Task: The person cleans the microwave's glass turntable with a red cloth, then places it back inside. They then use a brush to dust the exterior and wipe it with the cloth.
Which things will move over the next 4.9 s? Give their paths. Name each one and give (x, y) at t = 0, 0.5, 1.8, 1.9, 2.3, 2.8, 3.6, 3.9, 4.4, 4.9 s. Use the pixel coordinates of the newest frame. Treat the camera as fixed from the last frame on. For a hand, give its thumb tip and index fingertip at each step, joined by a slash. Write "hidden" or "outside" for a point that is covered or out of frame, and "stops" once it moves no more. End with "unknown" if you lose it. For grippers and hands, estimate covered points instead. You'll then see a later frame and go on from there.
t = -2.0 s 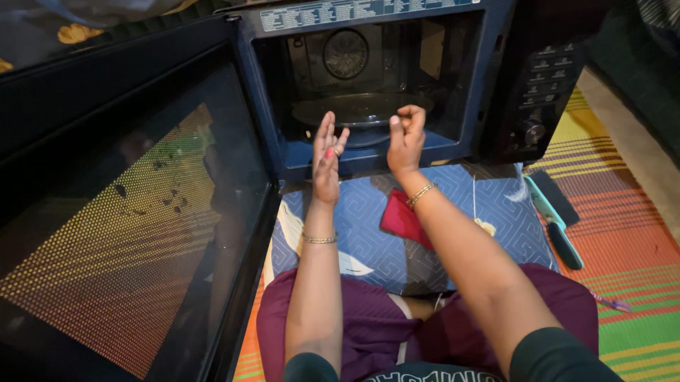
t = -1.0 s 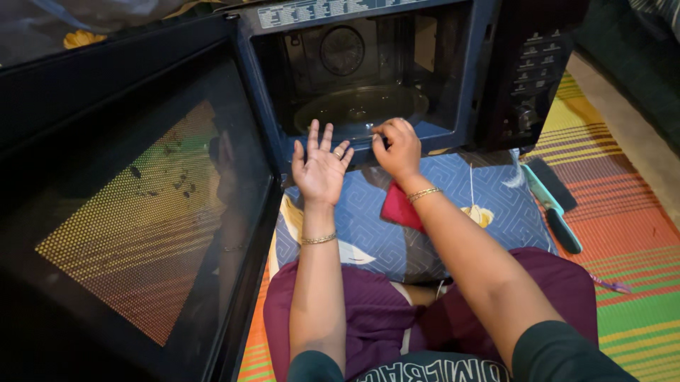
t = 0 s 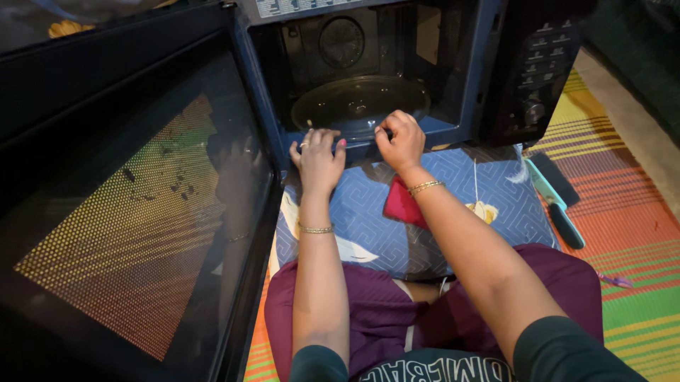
red cloth: (402, 203) (402, 203) (403, 188) (410, 180) (442, 193) stops
teal dusting brush: (552, 197) (552, 197) (552, 197) (552, 197) (552, 197) (527, 162) (637, 106) (550, 100) (478, 101) (474, 97)
left hand: (342, 143)/(337, 136) (378, 152)/(374, 130) (361, 170)/(357, 147) (356, 172)/(351, 150) (354, 175)/(351, 155) (351, 177)/(352, 163) (356, 177)/(360, 166) (358, 178)/(358, 165) (413, 159)/(400, 131) (411, 160)/(404, 131)
right hand: (378, 128)/(385, 132) (382, 121)/(387, 126) (409, 209)/(406, 178) (418, 193)/(412, 167) (577, 115)/(568, 113) (536, 175)/(566, 170) (609, 122)/(644, 121) (526, 121)/(543, 104) (469, 121)/(497, 95) (473, 121)/(490, 99)

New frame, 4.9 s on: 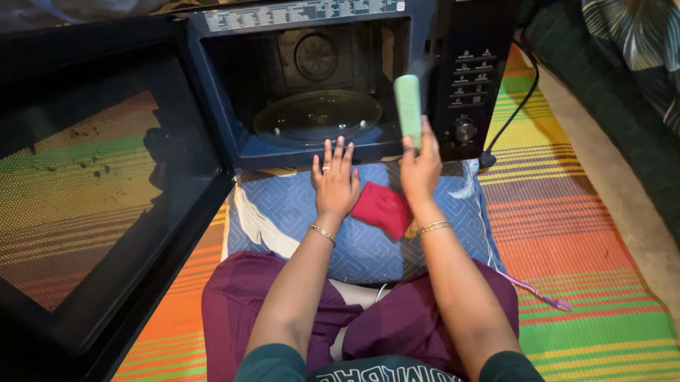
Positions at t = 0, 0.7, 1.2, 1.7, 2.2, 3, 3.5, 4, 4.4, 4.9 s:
red cloth: (381, 209) (381, 209) (381, 209) (381, 209) (374, 233) (332, 222) (363, 241) (403, 264) (406, 272) (319, 216)
teal dusting brush: (410, 116) (400, 136) (397, 152) (354, 153) (355, 155) hidden (392, 44) (422, 89) (443, 108) (208, 70)
left hand: (356, 171)/(350, 144) (355, 176)/(359, 159) (362, 176)/(373, 158) (361, 177)/(353, 154) (372, 214)/(374, 183) (342, 207)/(352, 191) (308, 215)/(301, 205) (391, 188)/(387, 190) (408, 210)/(403, 205) (351, 165)/(355, 166)
right hand: (407, 139)/(423, 118) (409, 160)/(409, 147) (419, 177)/(419, 176) (405, 174)/(412, 180) (398, 182)/(414, 172) outside (390, 108)/(397, 109) (396, 107)/(406, 112) (417, 119)/(425, 120) (282, 126)/(290, 129)

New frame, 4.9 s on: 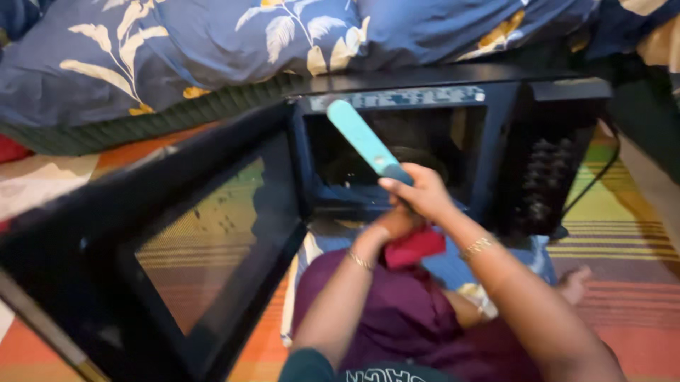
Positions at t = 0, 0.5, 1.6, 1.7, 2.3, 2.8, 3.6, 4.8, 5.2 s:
teal dusting brush: (368, 145) (401, 120) (471, 165) (467, 167) (462, 169) (476, 167) (597, 150) (595, 145) (660, 150)
black microwave door with flower print: (191, 249) (191, 249) (191, 249) (207, 225) (264, 242) (366, 205) (387, 180) (390, 175) (384, 165)
left hand: (428, 220)/(429, 220) (418, 211)/(418, 209) (196, 356)/(124, 350) (198, 356)/(120, 351) (322, 359)/(243, 338) (453, 333)/(437, 292) (507, 271)/(496, 221) (512, 252)/(505, 210) (504, 215)/(504, 179)
right hand: (385, 183)/(388, 185) (409, 157)/(413, 164) (460, 199)/(465, 206) (459, 202)/(464, 208) (457, 204)/(463, 209) (465, 201)/(469, 206) (588, 203)/(564, 216) (588, 185)/(568, 199) (638, 177)/(608, 194)

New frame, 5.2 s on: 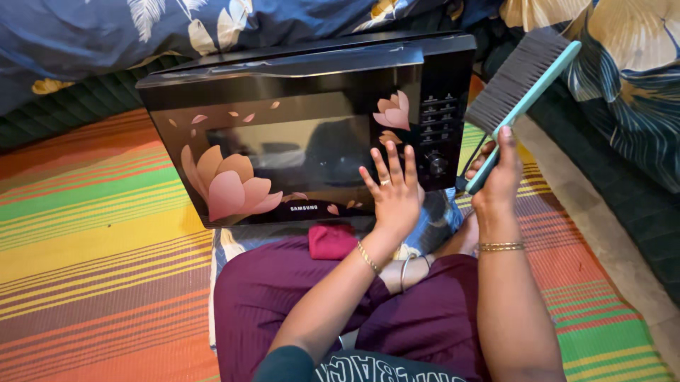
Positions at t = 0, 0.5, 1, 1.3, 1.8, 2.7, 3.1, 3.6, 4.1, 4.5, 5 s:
teal dusting brush: (523, 102) (515, 96) (506, 95) (505, 96) (493, 91) (450, 100) (530, 84) (331, 187) (401, 117) (327, 170) (339, 160)
left hand: (413, 181)/(406, 147) (410, 172)/(403, 139) (410, 171)/(403, 138) (413, 171)/(404, 139) (408, 173)/(403, 143) (409, 189)/(406, 156) (411, 200)/(412, 164) (235, 163)/(189, 144) (232, 179)/(190, 165) stops
right hand: (509, 129)/(491, 148) (501, 129)/(483, 148) (490, 131)/(474, 151) (489, 132)/(473, 152) (477, 136)/(465, 154) (454, 148)/(451, 158) (494, 124)/(495, 135) (345, 215)/(367, 208) (394, 160)/(413, 160) (343, 204)/(371, 194) (361, 197)/(366, 195)

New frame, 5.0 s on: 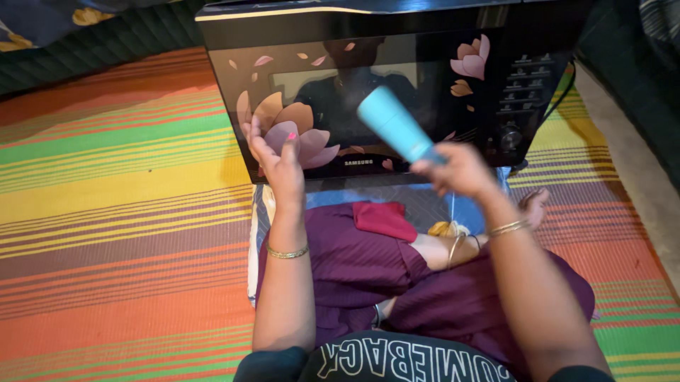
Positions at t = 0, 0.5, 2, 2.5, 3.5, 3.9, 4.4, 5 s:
red cloth: (384, 220) (384, 220) (212, 149) (230, 142) (333, 137) (337, 160) (356, 162) (362, 164)
teal dusting brush: (398, 128) (572, 63) (411, 70) (243, 198) (612, 111) (391, 83) (594, 47) (444, 41)
left hand: (292, 136)/(254, 118) (373, 160)/(375, 147) (190, 168)/(198, 143) (228, 160)/(214, 142) (334, 139)/(330, 131) (325, 156)/(326, 152) (343, 159)/(341, 159) (370, 174)/(351, 160)
right hand: (417, 169)/(422, 168) (528, 110)/(522, 120) (408, 109)/(438, 119) (289, 195)/(299, 186) (571, 121)/(560, 134) (403, 129)/(410, 132) (603, 89)/(590, 90) (447, 93)/(459, 92)

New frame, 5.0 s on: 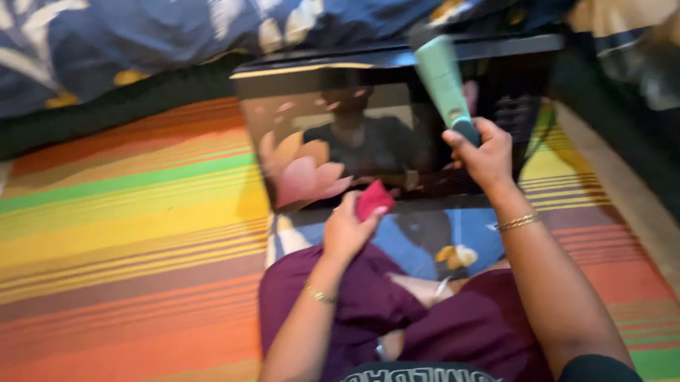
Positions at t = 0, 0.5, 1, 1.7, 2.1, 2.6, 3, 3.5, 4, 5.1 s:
red cloth: (374, 202) (301, 181) (384, 238) (377, 261) (360, 242) (352, 236) (352, 224) (442, 211) (441, 95) (358, 67)
teal dusting brush: (444, 87) (287, 225) (450, 240) (430, 227) (396, 219) (404, 238) (393, 248) stops
left hand: (381, 210)/(361, 197) (305, 197)/(289, 186) (376, 238)/(372, 225) (366, 260)/(366, 248) (356, 239)/(354, 232) (344, 233)/(343, 225) (336, 218)/(340, 207) (383, 199)/(376, 178) (284, 178)/(259, 172) (361, 216)/(343, 189)
right hand: (451, 132)/(461, 130) (331, 234)/(348, 225) (483, 246)/(503, 228) (467, 241)/(481, 219) (422, 240)/(439, 234) (424, 254)/(440, 244) (420, 261)/(428, 246) (431, 223)/(435, 213) (410, 107)/(460, 85) (354, 63)/(367, 38)

